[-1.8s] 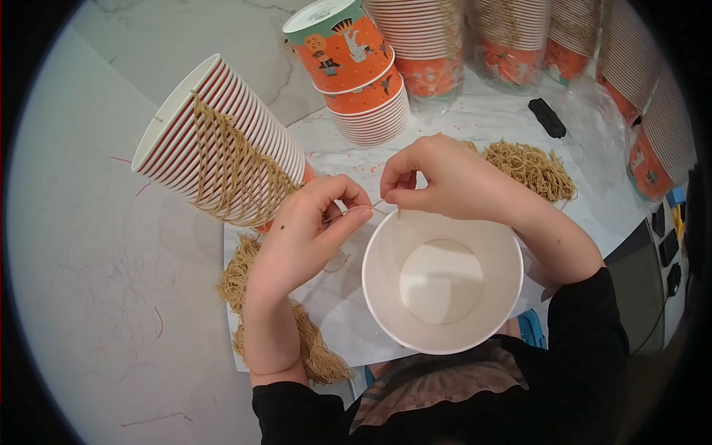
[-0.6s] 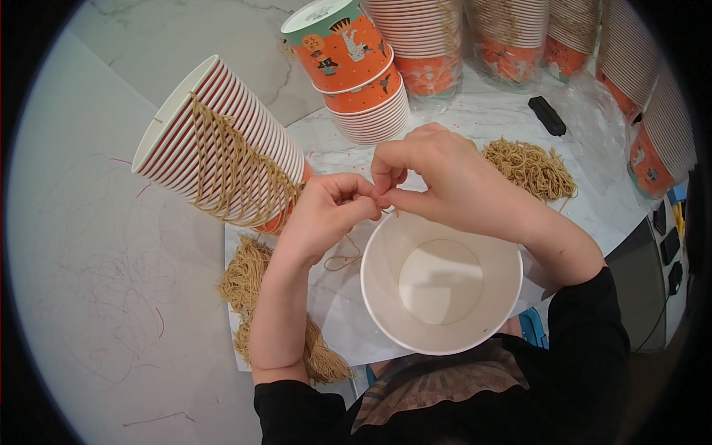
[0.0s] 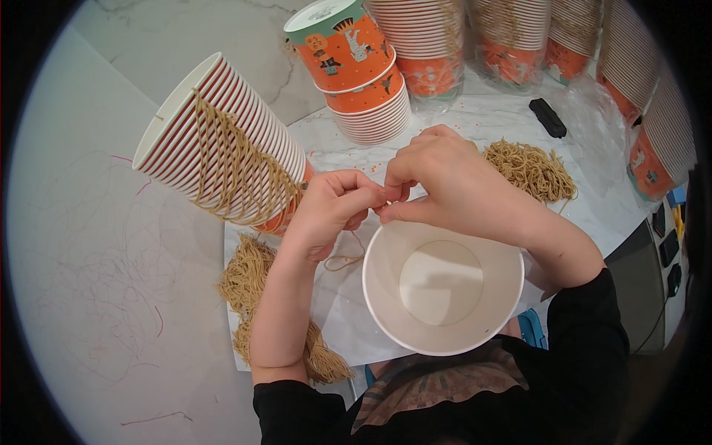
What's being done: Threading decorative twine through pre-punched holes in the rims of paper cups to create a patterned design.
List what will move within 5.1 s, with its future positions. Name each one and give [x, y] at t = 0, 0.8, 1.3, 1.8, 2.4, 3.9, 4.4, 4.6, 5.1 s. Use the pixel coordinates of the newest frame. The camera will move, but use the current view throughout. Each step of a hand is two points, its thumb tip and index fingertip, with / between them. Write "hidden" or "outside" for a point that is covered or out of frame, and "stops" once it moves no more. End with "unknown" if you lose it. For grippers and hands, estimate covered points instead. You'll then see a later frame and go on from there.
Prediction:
orange paper bucket with white interior: [443, 279] [431, 281] [429, 279] [428, 279] [427, 277] [423, 260] stops
strand of tan twine: [383, 207] [377, 201] [382, 198] [383, 198] [381, 193] [389, 171] stops
left hand: [380, 193]/[383, 197] [375, 190]/[380, 196] [376, 189]/[379, 195] [379, 193]/[379, 194] [378, 190]/[373, 188] [383, 170]/[380, 165] [381, 169]/[373, 164] [380, 171]/[371, 165] [373, 183]/[383, 178]
right hand: [394, 216]/[405, 197] [391, 203]/[407, 193] [393, 196]/[398, 188] [393, 197]/[400, 191] [386, 195]/[400, 189] [394, 165]/[398, 166] [391, 169]/[393, 172] [389, 171]/[392, 176] [390, 171]/[391, 179]

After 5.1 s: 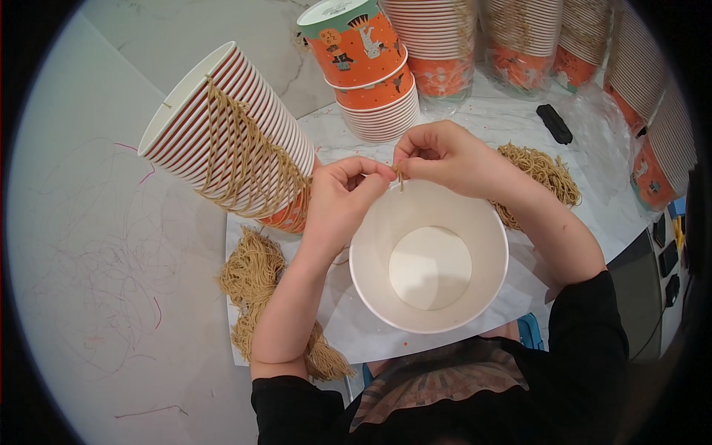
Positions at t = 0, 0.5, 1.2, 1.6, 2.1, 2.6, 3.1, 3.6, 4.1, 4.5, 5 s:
strand of tan twine: [397, 172] [394, 173] [393, 179] [390, 179] [389, 179] [397, 186] [396, 189] [392, 183] [389, 182] [392, 177] [392, 173]
left hand: [382, 180]/[392, 176] [380, 171]/[386, 175] [385, 171]/[388, 176] [379, 171]/[382, 178] [375, 169]/[375, 180] [391, 184]/[388, 182] [389, 186]/[389, 184] [382, 177]/[384, 179] [378, 174]/[380, 179] [378, 165]/[380, 169] [381, 161]/[377, 151]
right hand: [400, 169]/[400, 177] [403, 170]/[407, 172] [401, 178]/[406, 175] [401, 182]/[407, 177] [409, 179]/[412, 180] [408, 183]/[414, 183] [413, 186]/[419, 184] [405, 183]/[411, 179] [408, 182]/[411, 180] [408, 181]/[412, 182] [396, 171]/[397, 175]

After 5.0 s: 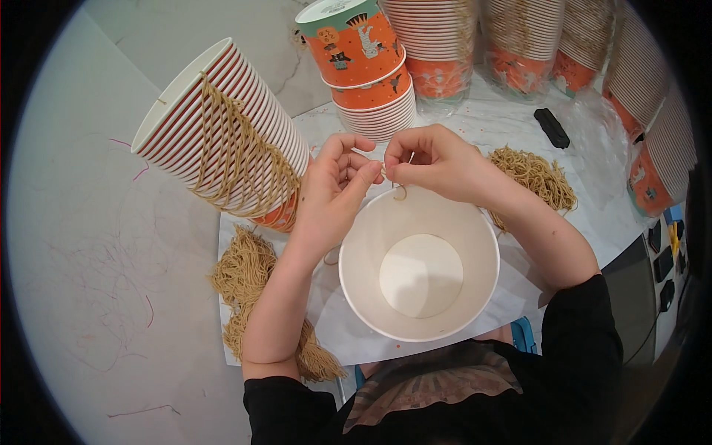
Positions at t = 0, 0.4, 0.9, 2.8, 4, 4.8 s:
orange paper bucket with white interior: [419, 264] [419, 267] [415, 273] [406, 291] [408, 256] [375, 249]
strand of tan twine: [387, 175] [374, 170] [375, 179] [394, 143] [452, 136] [462, 109]
left hand: [376, 162]/[373, 151] [353, 149]/[336, 137] [361, 154]/[343, 145] [374, 221]/[369, 215] [368, 206]/[370, 190] [340, 193]/[339, 182]
right hand: [391, 172]/[393, 177] [393, 183]/[396, 189] [390, 192]/[389, 201] [411, 57]/[383, 67] [508, 55]/[479, 31] [577, 36]/[564, 19]

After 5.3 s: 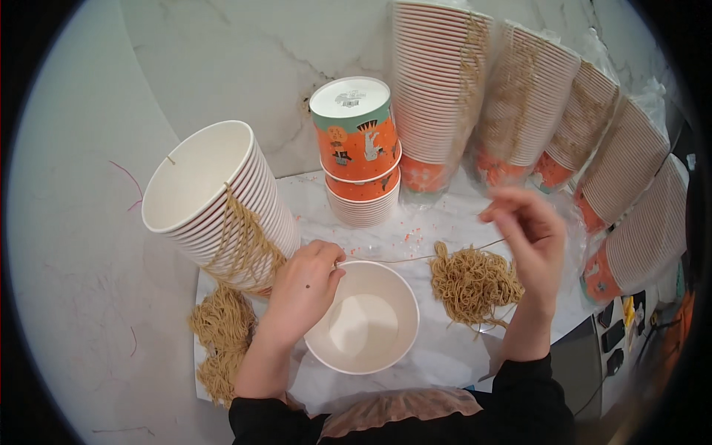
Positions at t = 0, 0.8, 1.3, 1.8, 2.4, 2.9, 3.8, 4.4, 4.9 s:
orange paper bucket with white interior: [362, 317] [361, 319] [361, 319] [360, 313] [384, 287] [372, 273] [366, 284] [368, 306] [361, 319]
strand of tan twine: [423, 257] [389, 292] [389, 304] [407, 262] [439, 260] [399, 296] [399, 300] [397, 290] [392, 273]
left hand: [338, 272]/[338, 259] [379, 301]/[382, 294] [378, 306]/[375, 313] [370, 389]/[394, 353] [377, 317]/[380, 292] [385, 303]/[386, 274] [395, 308]/[393, 275] [387, 294]/[393, 284] [380, 288]/[382, 275]
right hand: [496, 213]/[491, 192] [408, 295]/[399, 286] [402, 307]/[396, 298] [472, 240]/[475, 235] [454, 263]/[454, 256] [417, 296]/[417, 288] [411, 289]/[411, 277] [405, 294]/[404, 278] [403, 290]/[404, 276]

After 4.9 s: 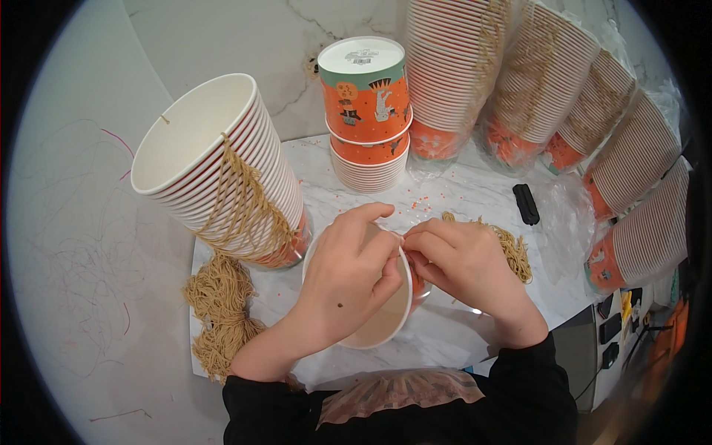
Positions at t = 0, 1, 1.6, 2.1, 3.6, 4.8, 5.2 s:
orange paper bucket with white interior: [367, 291] [399, 331] [409, 330] [404, 322] stops
strand of tan twine: [402, 241] [393, 265] [391, 267] [383, 258] [379, 264] [383, 241] [384, 246]
left hand: [389, 258]/[391, 243] [384, 279]/[375, 270] [386, 268]/[380, 258] [377, 261]/[374, 252] [370, 265]/[363, 258] [387, 248]/[383, 240] [386, 254]/[388, 239]
right hand: [413, 260]/[414, 245] [407, 264]/[398, 258] [397, 273]/[398, 263] [394, 264]/[395, 256] [394, 262]/[394, 258] [400, 250]/[401, 231] [403, 259]/[403, 236]

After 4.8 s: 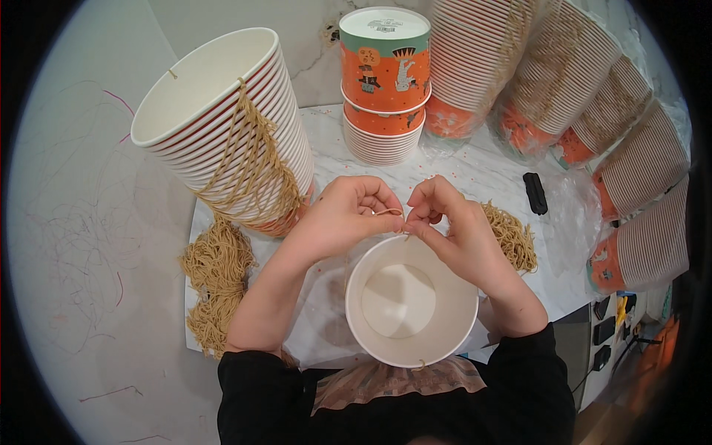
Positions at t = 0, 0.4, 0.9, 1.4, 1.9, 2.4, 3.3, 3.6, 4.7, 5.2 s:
orange paper bucket with white interior: [411, 300] [410, 302] [410, 298] [409, 298] [410, 297] [410, 296] [412, 294] [414, 293] [418, 289] [418, 288]
strand of tan twine: [396, 214] [397, 219] [401, 225] [408, 224] [410, 226] [410, 224] [406, 222] [403, 224] [411, 218] [412, 215]
left hand: [399, 221]/[395, 213] [399, 228]/[401, 213] [396, 236]/[405, 223] [403, 237]/[409, 224] [403, 235]/[410, 226] [405, 227]/[409, 227] [409, 202]/[406, 216] [407, 204]/[403, 216] [410, 203]/[407, 215] [410, 204]/[410, 211]
right hand: [414, 224]/[417, 204] [416, 233]/[418, 210] [414, 226]/[425, 208] [418, 226]/[427, 210] [420, 224]/[428, 209] [419, 223]/[428, 209] [405, 235]/[418, 223] [409, 230]/[413, 219] [417, 220]/[422, 215] [421, 213]/[427, 209]

